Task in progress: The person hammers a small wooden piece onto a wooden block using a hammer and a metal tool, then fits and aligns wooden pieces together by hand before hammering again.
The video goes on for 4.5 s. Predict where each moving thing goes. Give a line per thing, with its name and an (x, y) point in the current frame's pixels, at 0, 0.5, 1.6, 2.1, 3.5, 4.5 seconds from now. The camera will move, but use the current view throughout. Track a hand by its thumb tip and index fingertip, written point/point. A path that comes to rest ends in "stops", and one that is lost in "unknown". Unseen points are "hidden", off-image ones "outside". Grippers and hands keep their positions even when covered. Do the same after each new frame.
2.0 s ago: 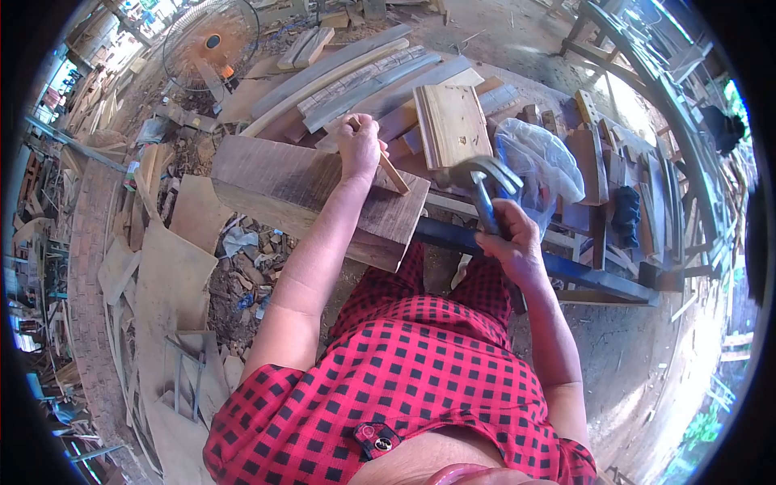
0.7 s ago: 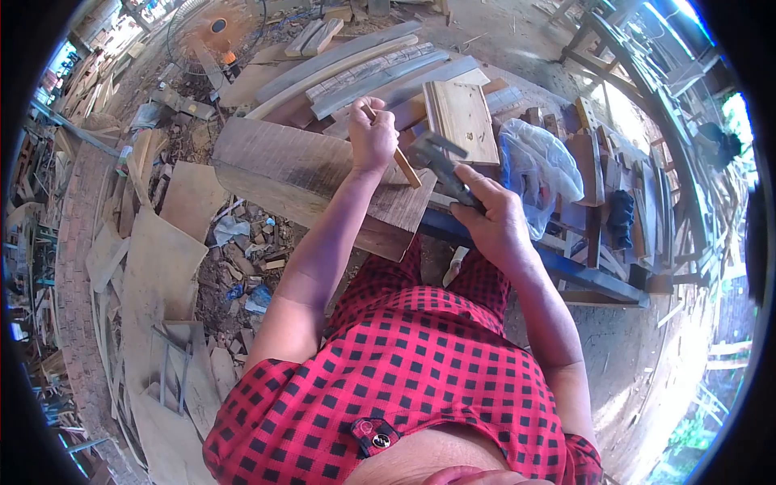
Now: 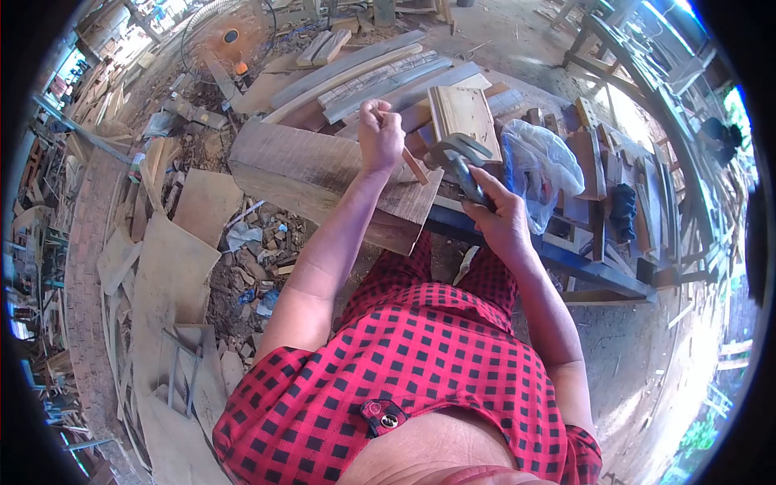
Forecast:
claw hammer with metal handle: (470, 186) (478, 214) (472, 222) (479, 221) (504, 213) (498, 204)
small flat light wooden strip: (405, 155) (389, 155) (382, 163) (385, 172) (401, 198) (353, 163)
left hand: (394, 113)/(388, 108) (364, 118)/(363, 131) (366, 177)/(361, 149) (371, 171)/(365, 161) (416, 215)/(398, 178) (358, 179)/(355, 149)
right hand: (465, 208)/(472, 170) (474, 232)/(479, 201) (465, 239)/(471, 208) (470, 236)/(478, 207) (500, 216)/(508, 199) (509, 229)/(501, 189)

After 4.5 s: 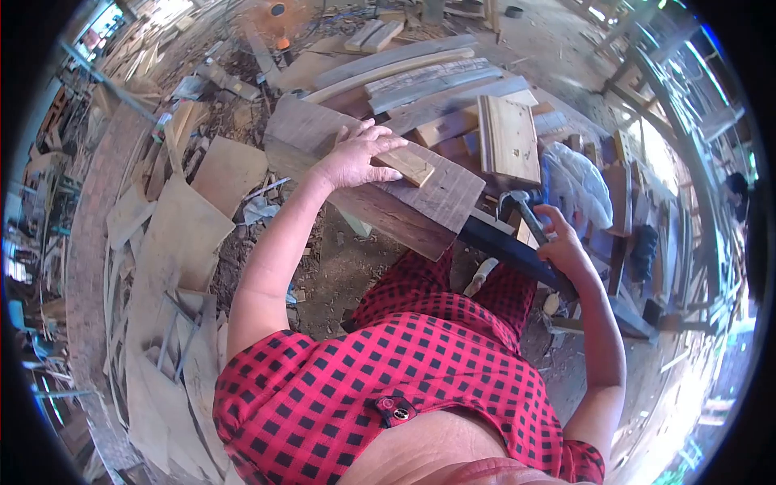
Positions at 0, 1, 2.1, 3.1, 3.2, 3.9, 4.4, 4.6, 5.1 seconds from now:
claw hammer with metal handle: (533, 226) (499, 139) (388, 122) (406, 129) (400, 125) (431, 153) (435, 146) (425, 131) (395, 118)
small flat light wooden strip: (398, 159) (329, 168) (311, 160) (345, 157) (344, 158) (349, 157) (358, 157) (359, 156) (346, 158)
left hand: (401, 177)/(401, 145) (382, 135)/(377, 135) stops
right hand: (540, 252)/(538, 211) (514, 35)/(526, 61) (340, 49)/(374, 65) (334, 64)/(372, 80) (323, 68)/(359, 79) (460, 81)/(472, 112) (431, 63)/(448, 94) (399, 48)/(421, 78) (344, 70)/(381, 83)

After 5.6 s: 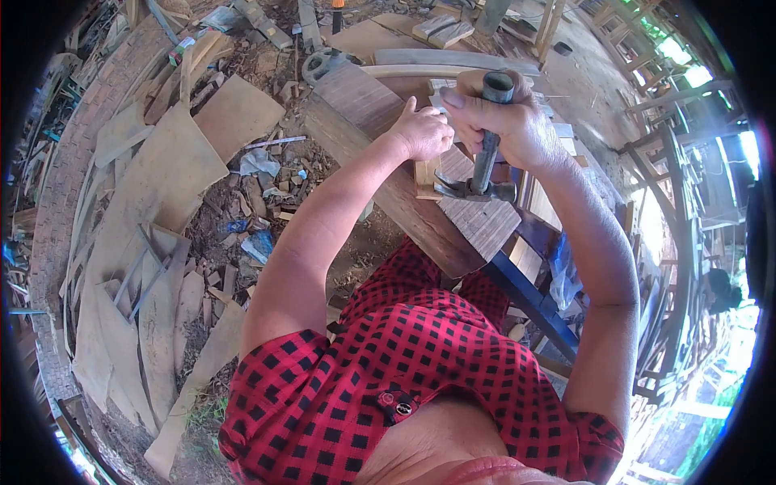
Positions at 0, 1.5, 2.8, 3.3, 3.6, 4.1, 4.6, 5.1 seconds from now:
claw hammer with metal handle: (487, 153) (461, 156) (457, 136) (437, 135) (442, 139) (458, 144) (460, 145) (450, 153)
small flat light wooden strip: (428, 166) (440, 171) (441, 163) (447, 183) (442, 188) (447, 190) (451, 190) (455, 191)
left hand: (450, 136)/(450, 135) (460, 128)/(458, 124) (399, 108)/(402, 101) (431, 193)/(416, 163) (427, 197)/(418, 165) (426, 198)/(421, 166) stops
right hand: (443, 89)/(471, 117) (367, 106)/(420, 121) (408, 48)/(434, 82) (380, 36)/(413, 75) (409, 63)/(438, 96) (461, 59)/(470, 100) (458, 60)/(466, 102) (413, 85)/(435, 114)

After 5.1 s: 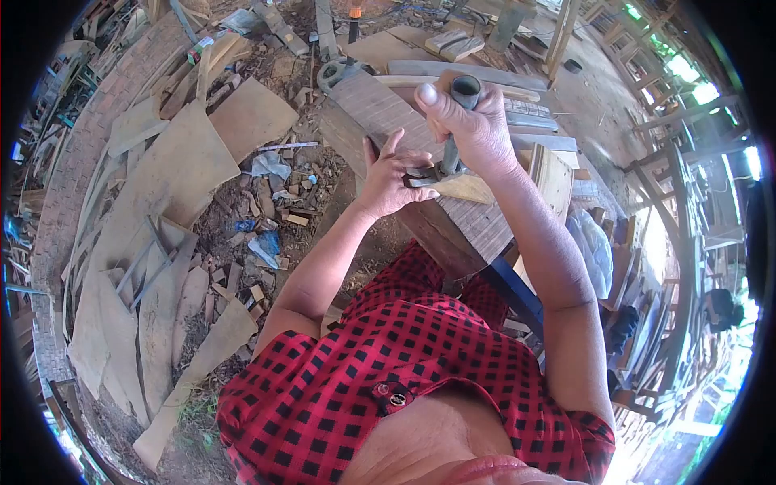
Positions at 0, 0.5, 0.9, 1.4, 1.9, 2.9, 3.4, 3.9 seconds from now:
claw hammer with metal handle: (452, 150) (445, 145) (487, 149) (507, 153) (493, 154) (492, 149) (502, 152) (514, 156)
small flat light wooden strip: (457, 187) (456, 188) (462, 189) (467, 186) (468, 188) (470, 185) (475, 190) (482, 189)
right hand: (421, 89)/(440, 116) (405, 104)/(426, 122) (520, 82)/(515, 113) (585, 102)/(567, 128) (505, 82)/(501, 118) (524, 80)/(522, 110) (536, 90)/(532, 113) (551, 97)/(546, 125)

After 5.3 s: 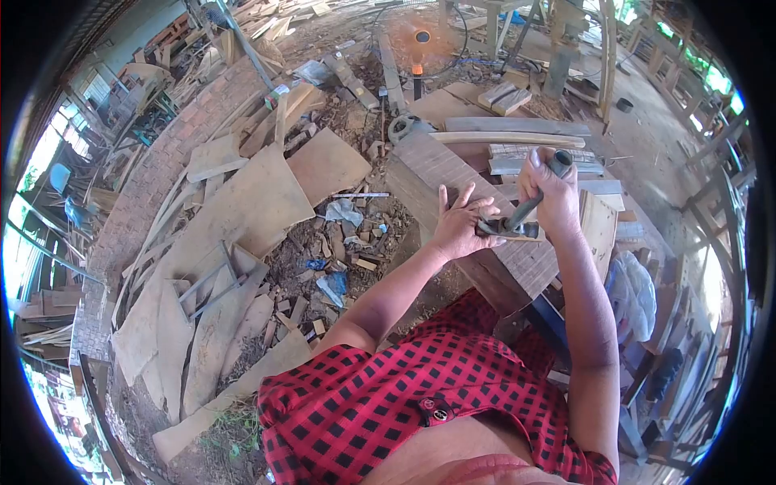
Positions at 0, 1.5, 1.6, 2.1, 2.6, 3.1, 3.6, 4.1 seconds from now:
claw hammer with metal handle: (524, 210) (529, 194) (525, 195) (554, 199) (564, 210) (601, 239) (680, 297) (646, 305)
small flat light wooden strip: (512, 234) (511, 232) (511, 232) (512, 230) (507, 227) (524, 230) (584, 259) (584, 259)
left hand: (500, 243)/(496, 216) (500, 243)/(489, 201) (500, 244)/(495, 213) (498, 243)/(495, 214) (499, 242)/(498, 212) (513, 248)/(510, 246) (539, 308)/(551, 313) outside
right hand: (528, 152)/(535, 172) (520, 144)/(531, 176) (509, 145)/(523, 176) (581, 144)/(581, 170) (592, 152)/(586, 184) (604, 177)/(600, 209) (704, 249)/(695, 269) (623, 274)/(639, 283)

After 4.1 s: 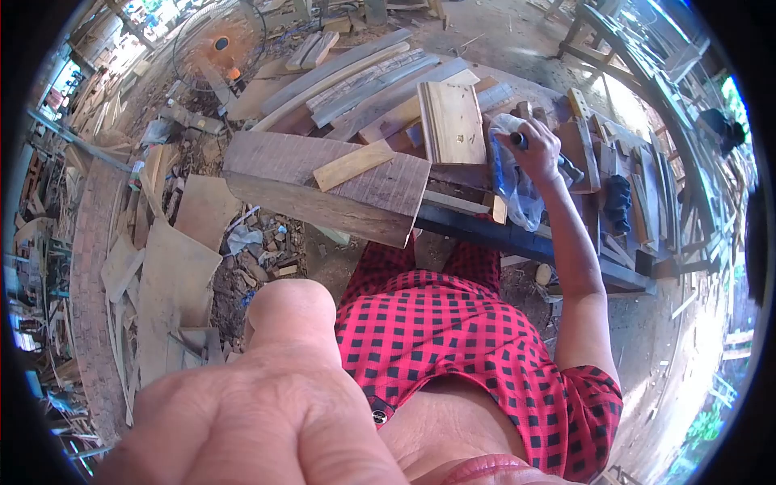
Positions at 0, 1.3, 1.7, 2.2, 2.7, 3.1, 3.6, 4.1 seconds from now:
claw hammer with metal handle: (540, 153) (523, 182) stops
small flat light wooden strip: (354, 165) (353, 170) (354, 153) (366, 145) (361, 175) stops
small metal nail: hidden hidden hidden hidden (341, 174) (393, 165) stops
left hand: outside (334, 182)/(332, 177) (350, 152)/(359, 155) (347, 148)/(357, 147) (342, 182)/(348, 182) (388, 171)/(388, 165) (396, 181)/(397, 168) (392, 197)/(382, 166)
right hand: (498, 138)/(522, 136) (379, 164)/(380, 137) (365, 136)/(351, 111) (405, 169)/(401, 154) (404, 187)/(397, 177) (414, 169)/(409, 151) (404, 170)/(403, 164) (395, 166)/(400, 162)

